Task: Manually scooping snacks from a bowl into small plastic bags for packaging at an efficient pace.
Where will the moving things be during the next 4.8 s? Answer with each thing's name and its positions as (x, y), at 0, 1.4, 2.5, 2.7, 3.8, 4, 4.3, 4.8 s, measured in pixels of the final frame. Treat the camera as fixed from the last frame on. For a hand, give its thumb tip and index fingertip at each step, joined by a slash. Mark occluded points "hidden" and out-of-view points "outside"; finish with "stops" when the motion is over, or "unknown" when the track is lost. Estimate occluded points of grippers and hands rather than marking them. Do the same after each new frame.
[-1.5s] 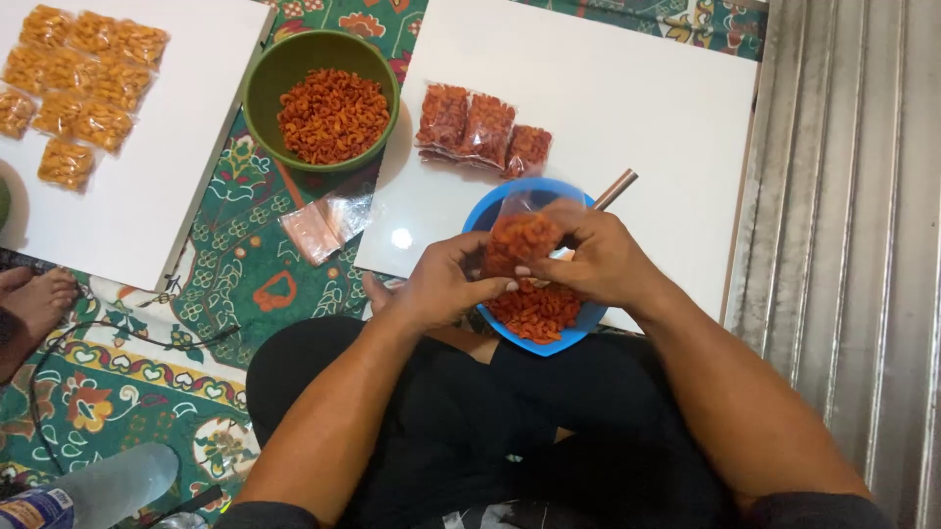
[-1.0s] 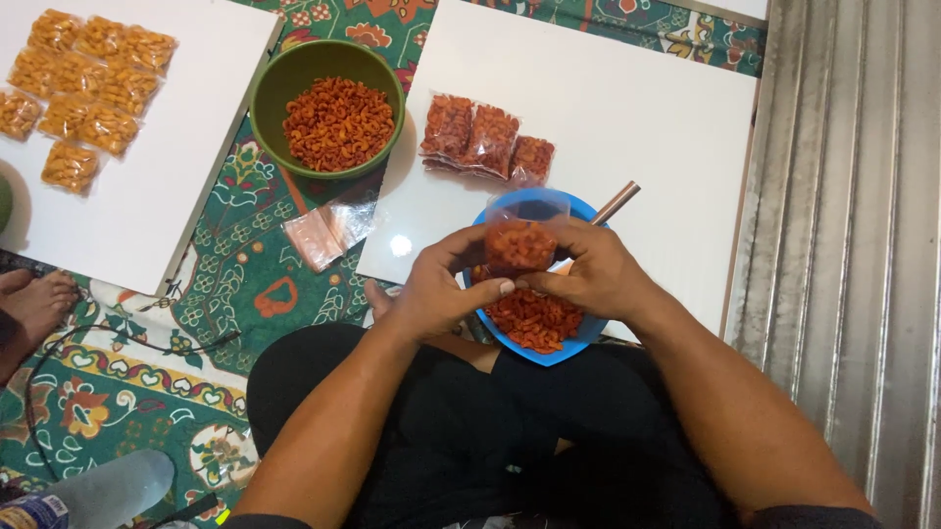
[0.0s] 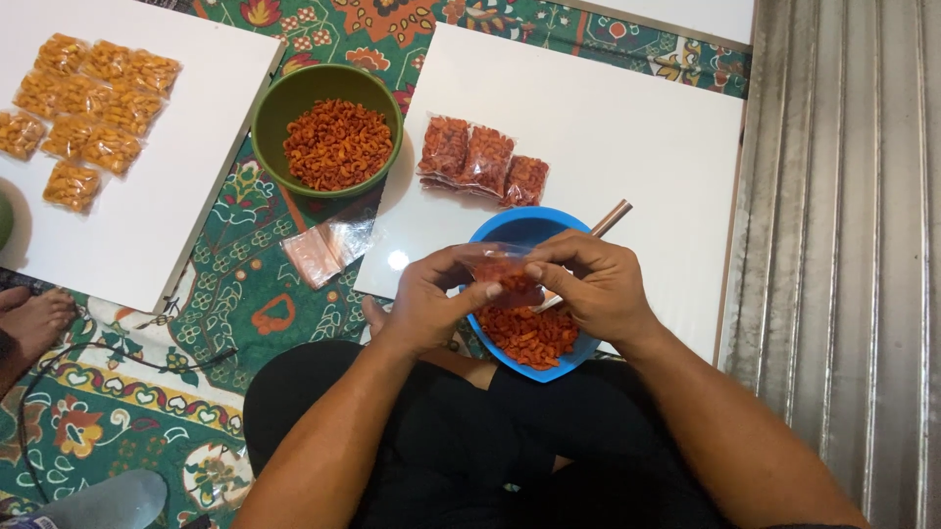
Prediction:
clear bag filled with red snacks: (504, 278) (485, 277) (483, 286) (483, 287) (489, 264) (495, 260) (501, 255) (504, 248)
left hand: (501, 290)/(494, 247) (453, 263)/(453, 274) (477, 311)/(474, 268) (467, 308)/(472, 270) (487, 293)/(477, 272) (499, 282)/(487, 269) (503, 283)/(494, 263) (499, 271)/(489, 252)
right hand: (533, 270)/(532, 259) (517, 255)/(529, 244) (515, 274)/(497, 267) (516, 275)/(497, 272) (486, 280)/(492, 253) (491, 268)/(500, 264) (495, 259)/(508, 261) (505, 255)/(514, 252)

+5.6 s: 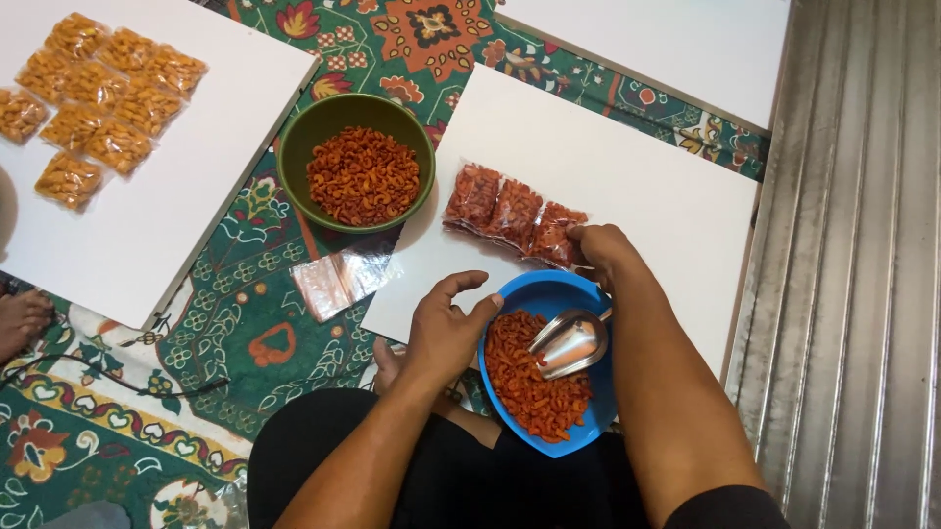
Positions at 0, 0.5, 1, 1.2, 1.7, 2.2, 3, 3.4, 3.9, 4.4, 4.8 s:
stack of empty clear plastic bags: (341, 281) (341, 281) (341, 281) (341, 281) (341, 281) (392, 274) (368, 264) (363, 265) (361, 272) (382, 265) (364, 266)
left hand: (492, 304)/(480, 286) (497, 319)/(485, 298) (496, 319)/(481, 293) (492, 329)/(474, 294) (473, 331)/(459, 300) (391, 257)/(388, 240) (354, 272)/(345, 261) (341, 274)/(336, 260) (343, 285)/(331, 278) (365, 263)/(343, 284) (335, 255)/(326, 262)
right hand: (570, 229)/(576, 242) (565, 233)/(567, 245) (548, 258)/(562, 238) (546, 256)/(557, 243) (612, 329)/(612, 294) (660, 353)/(663, 325) (653, 343)/(646, 316) (658, 346)/(649, 317) (652, 347)/(647, 323) (668, 353)/(669, 327) (667, 358)/(673, 341)

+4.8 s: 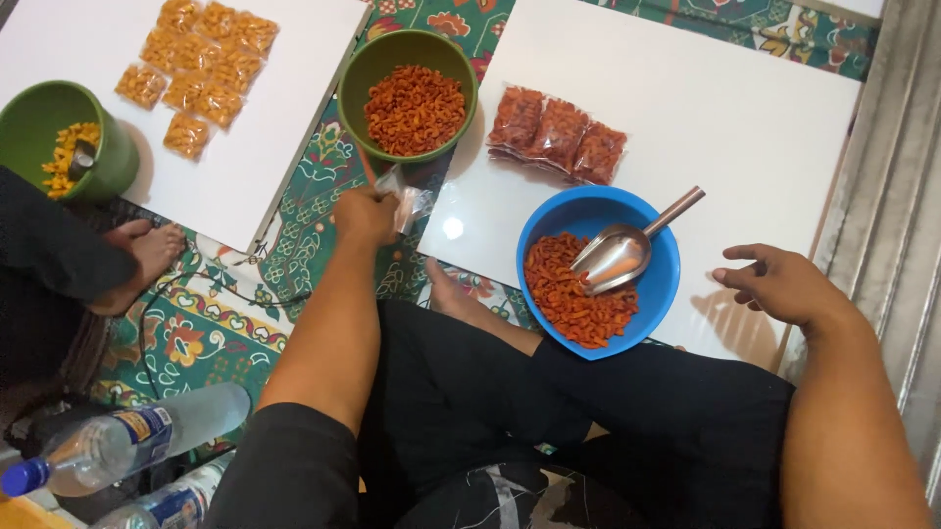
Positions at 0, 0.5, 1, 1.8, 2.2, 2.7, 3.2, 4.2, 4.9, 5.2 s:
single clear plastic bag: hidden hidden (371, 220) (385, 203) (501, 276) (518, 285) (532, 253) (541, 248) (402, 197) (504, 238)
stack of empty clear plastic bags: (406, 203) (394, 213) (383, 232) (363, 245) stops
left hand: (389, 199)/(385, 206) (389, 218)/(383, 209) (354, 209)/(356, 209) (376, 182)/(377, 184) (503, 271)/(514, 260) (491, 235)/(489, 232) (478, 226)/(479, 228) (483, 229)/(484, 235) (369, 204)/(369, 217) (439, 223)/(435, 233)
right hand: (714, 278)/(731, 264) (701, 277)/(718, 263) (698, 276)/(716, 262) (700, 275)/(717, 260) (656, 253)/(654, 210) (541, 315)/(539, 288) (578, 254)/(576, 257) (602, 240)/(602, 243) (570, 283)/(568, 252) (570, 281)/(567, 256)

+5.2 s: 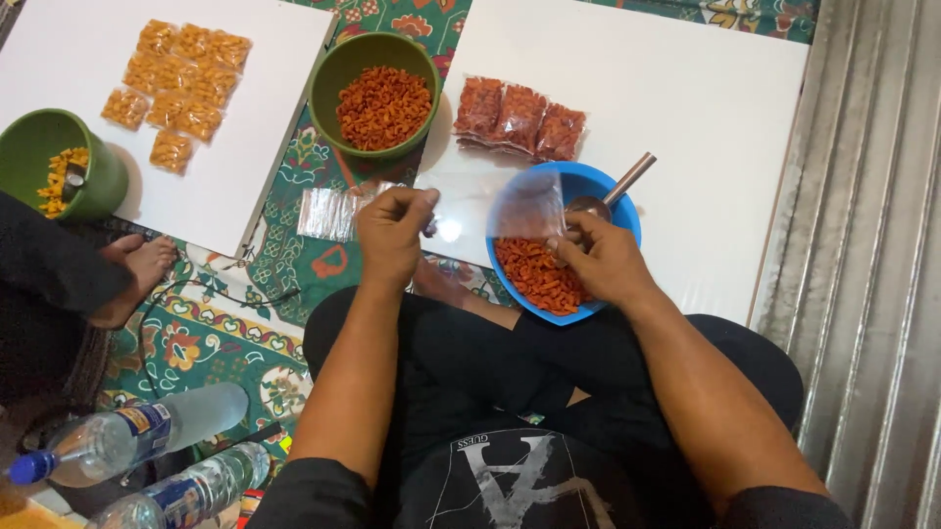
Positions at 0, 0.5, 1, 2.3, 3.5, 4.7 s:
single clear plastic bag: (496, 206) (550, 302) (548, 289) (515, 304) (512, 272) (502, 269)
left hand: (432, 192)/(428, 202) (511, 253)/(500, 253) (507, 239)/(504, 245) (513, 267)/(505, 267) (501, 276)/(500, 225) (493, 270)/(491, 230)
right hand: (562, 246)/(558, 223) (559, 245)/(552, 225) (536, 264)/(535, 267) (543, 265)/(546, 246) (530, 268)/(525, 263) (519, 305)/(508, 256)

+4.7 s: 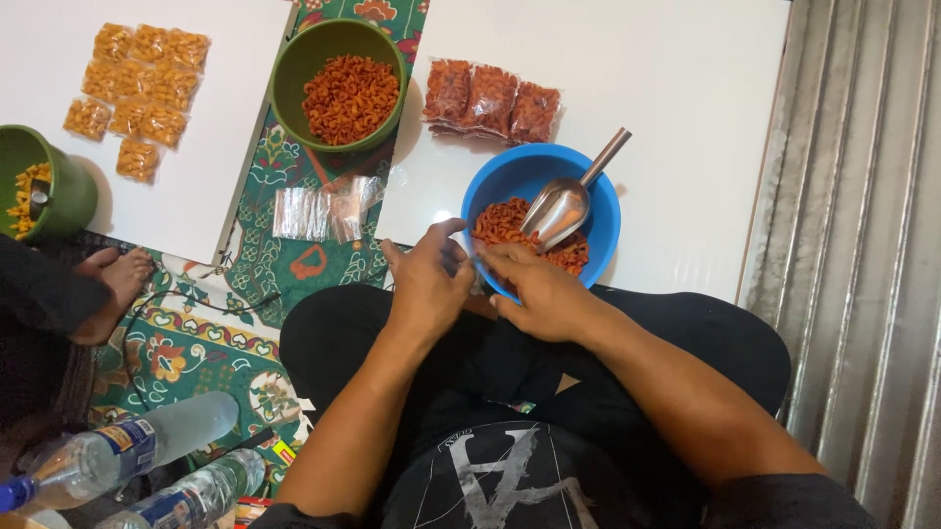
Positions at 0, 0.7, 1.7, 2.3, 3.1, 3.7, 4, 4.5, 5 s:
single clear plastic bag: (475, 264) (479, 264) (471, 267) (466, 272) (464, 266) (472, 258) (487, 255) stops
left hand: (466, 266)/(461, 225) (462, 254)/(477, 250) (457, 261)/(469, 252) (452, 266)/(462, 255) (460, 258)/(455, 247) (470, 248)/(472, 233) (485, 250)/(491, 229) stops
right hand: (495, 300)/(480, 251) (494, 295)/(485, 257) (611, 129)/(655, 106) (563, 184)/(566, 176) (597, 165)/(592, 169) (624, 153)/(621, 158) (640, 150)/(638, 156) (617, 161)/(621, 164) (613, 167)/(618, 168)

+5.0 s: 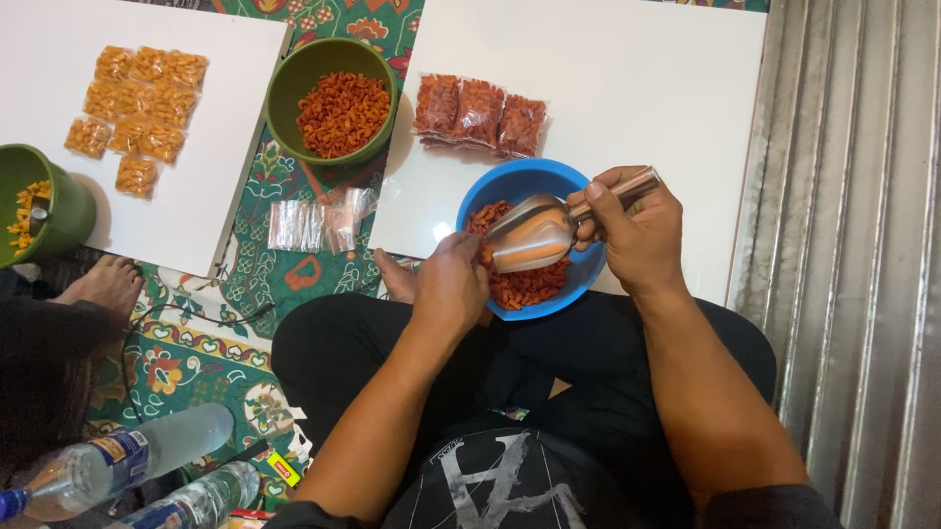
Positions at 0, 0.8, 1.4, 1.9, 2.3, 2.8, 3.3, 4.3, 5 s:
metal scoop: (534, 232) (552, 217) (546, 220) (537, 230) (550, 217) (553, 219) (521, 235) (518, 228) (530, 211)
single clear plastic bag: (484, 264) (454, 270) (458, 274) (457, 271) (460, 266) (468, 266) (469, 266) (461, 263) (454, 275)
left hand: (478, 266)/(482, 240) (449, 271)/(452, 244) (461, 274)/(465, 243) (458, 274)/(463, 242) (456, 274)/(463, 248) (464, 270)/(472, 239) (462, 267)/(469, 239) (453, 265)/(459, 238) (449, 267)/(452, 249)
right hand: (596, 182)/(601, 182) (570, 187)/(576, 187) (583, 178)/(580, 181) (586, 181)/(583, 185) (619, 172)/(619, 176) (632, 166)/(635, 170) (591, 182)/(601, 181) (584, 187)/(598, 182) (557, 186)/(565, 193)

